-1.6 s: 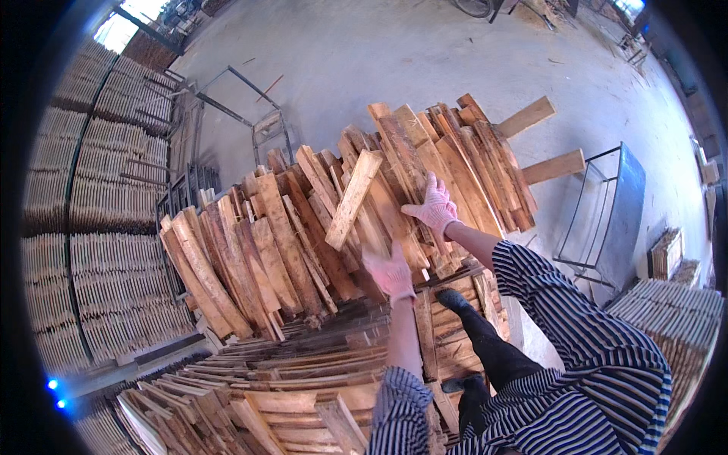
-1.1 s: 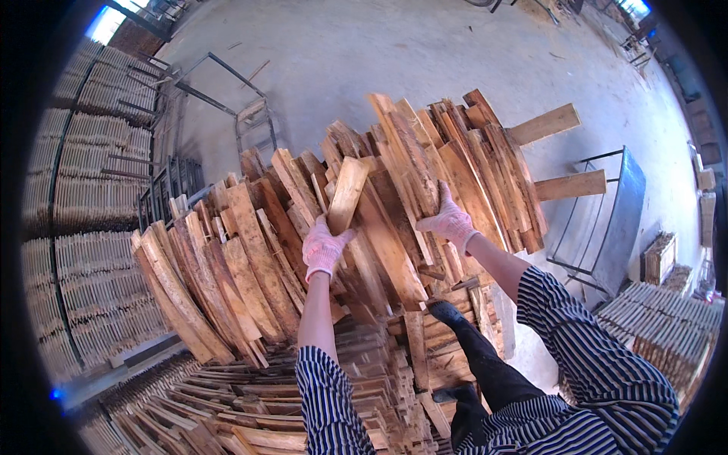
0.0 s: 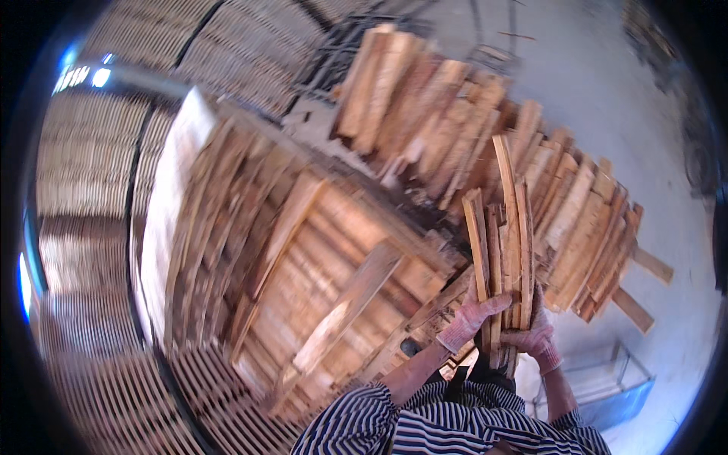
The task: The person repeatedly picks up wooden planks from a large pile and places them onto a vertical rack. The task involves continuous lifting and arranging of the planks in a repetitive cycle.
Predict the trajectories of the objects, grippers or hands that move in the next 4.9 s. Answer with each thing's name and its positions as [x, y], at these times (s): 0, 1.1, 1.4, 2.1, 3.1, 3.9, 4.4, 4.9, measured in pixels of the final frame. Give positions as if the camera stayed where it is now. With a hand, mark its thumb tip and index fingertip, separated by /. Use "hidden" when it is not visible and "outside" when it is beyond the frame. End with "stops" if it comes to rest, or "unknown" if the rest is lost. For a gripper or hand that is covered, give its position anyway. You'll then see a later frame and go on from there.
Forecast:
bundle of narrow wooden planks: [508, 250] [218, 319] [232, 363] [264, 353] hidden hidden hidden hidden
bundle of wide wooden planks: [577, 233] [577, 233] [577, 233] [577, 233] [577, 233] [582, 229] [586, 225] [597, 227]
left hand: [506, 299]/[501, 274] [241, 353]/[235, 336] [236, 380]/[240, 367] [269, 357]/[249, 357] [493, 325]/[491, 312] [545, 269]/[547, 281] [546, 268]/[548, 280] [572, 273]/[573, 280]
right hand: [499, 339]/[532, 280] [251, 361]/[232, 320] [241, 385]/[231, 348] [272, 393]/[262, 369] [552, 301]/[572, 303] [552, 284]/[569, 282] [570, 268]/[589, 260] [604, 246]/[594, 244]

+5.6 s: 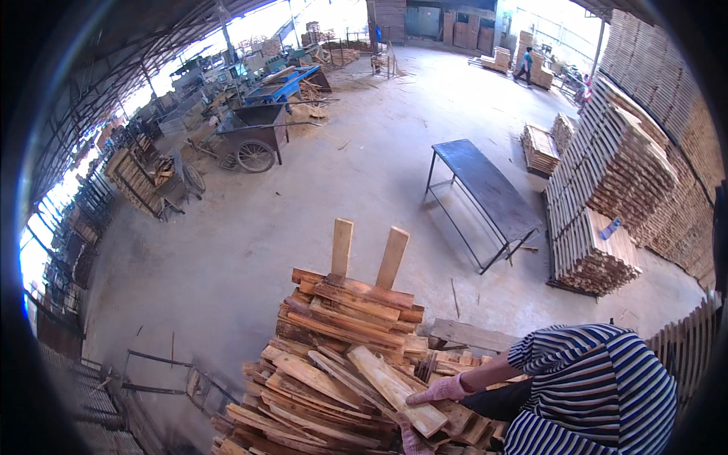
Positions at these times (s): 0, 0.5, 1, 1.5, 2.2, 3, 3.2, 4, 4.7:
bundle of wide wooden planks: [389, 392] [397, 403] [405, 448] hidden hidden outside hidden hidden hidden
left hand: [415, 417]/[420, 408] [422, 428]/[428, 411] outside unknown
right hand: [406, 400]/[417, 409] [404, 392]/[404, 406] [444, 436]/[436, 444] unknown

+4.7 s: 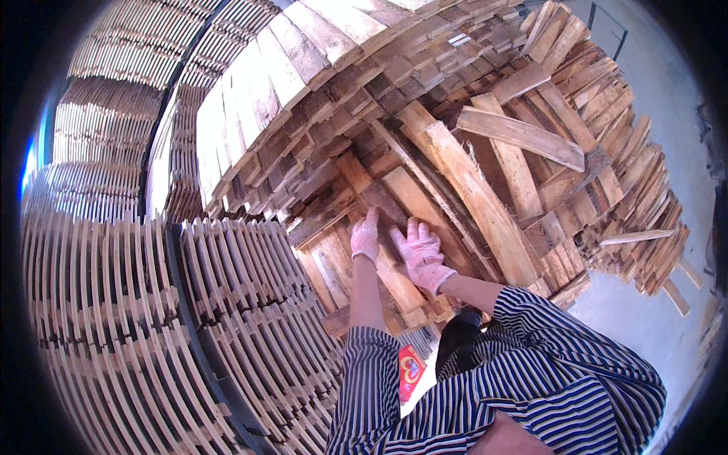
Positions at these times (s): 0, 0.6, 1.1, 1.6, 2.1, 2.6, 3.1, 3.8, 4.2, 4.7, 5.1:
long reddish-brown plank: [389, 216] [358, 272] [327, 288] [308, 308] hidden hidden hidden hidden hidden hidden hidden
tan plank with dark end: [432, 222] [391, 249] [401, 243] stops
long pale bark-edged plank: [436, 196] [436, 196] [426, 188] [319, 291] [312, 286] [306, 296] [314, 286] [303, 301] [302, 295] [321, 279] [305, 296]
rough yellowish wooden plank: [482, 202] [482, 202] [482, 202] [482, 202] [482, 202] [482, 202] [466, 196] [300, 299] [300, 299] [300, 299] hidden
long broad tan plank: hidden hidden hidden hidden hidden hidden [409, 128] [409, 128] [443, 181] [333, 278] [325, 288]
left hand: [375, 210]/[375, 216] [358, 245]/[362, 237] [319, 271]/[324, 267] [295, 278]/[307, 275] [328, 277]/[304, 283] [321, 282]/[298, 288] [329, 277]/[304, 282] [310, 283]/[308, 282] [301, 282]/[298, 280] [323, 264]/[318, 266] [307, 278]/[301, 281]
right hand: [397, 267]/[397, 225] [415, 245]/[418, 207] [442, 197]/[434, 172] [316, 296]/[319, 267] [378, 280]/[377, 248] [369, 276]/[373, 240] [458, 211]/[460, 174] [337, 267]/[336, 239] [445, 196]/[442, 160] [318, 277]/[321, 251] [356, 270]/[355, 237]

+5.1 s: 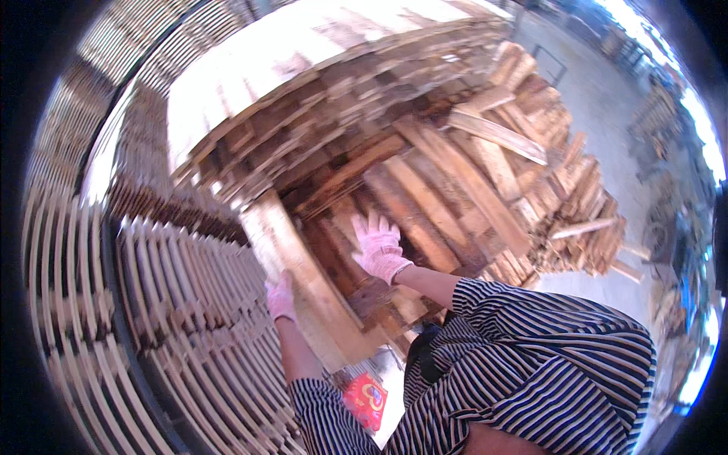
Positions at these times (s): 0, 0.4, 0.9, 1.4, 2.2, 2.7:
short wooden offcut: hidden [393, 196] [379, 254] [365, 316] stops
medium orange-brown board: hidden hidden [450, 137] [317, 225] [311, 241] [311, 241]
long smooth brown plank: [466, 182] [466, 182] [466, 182] [466, 182] [394, 224] [361, 252]
right hand: [354, 254]/[357, 216] [397, 237]/[394, 193] [444, 164]/[443, 132] [302, 235]/[315, 206] [382, 222]/[394, 187] [406, 231]/[408, 195]

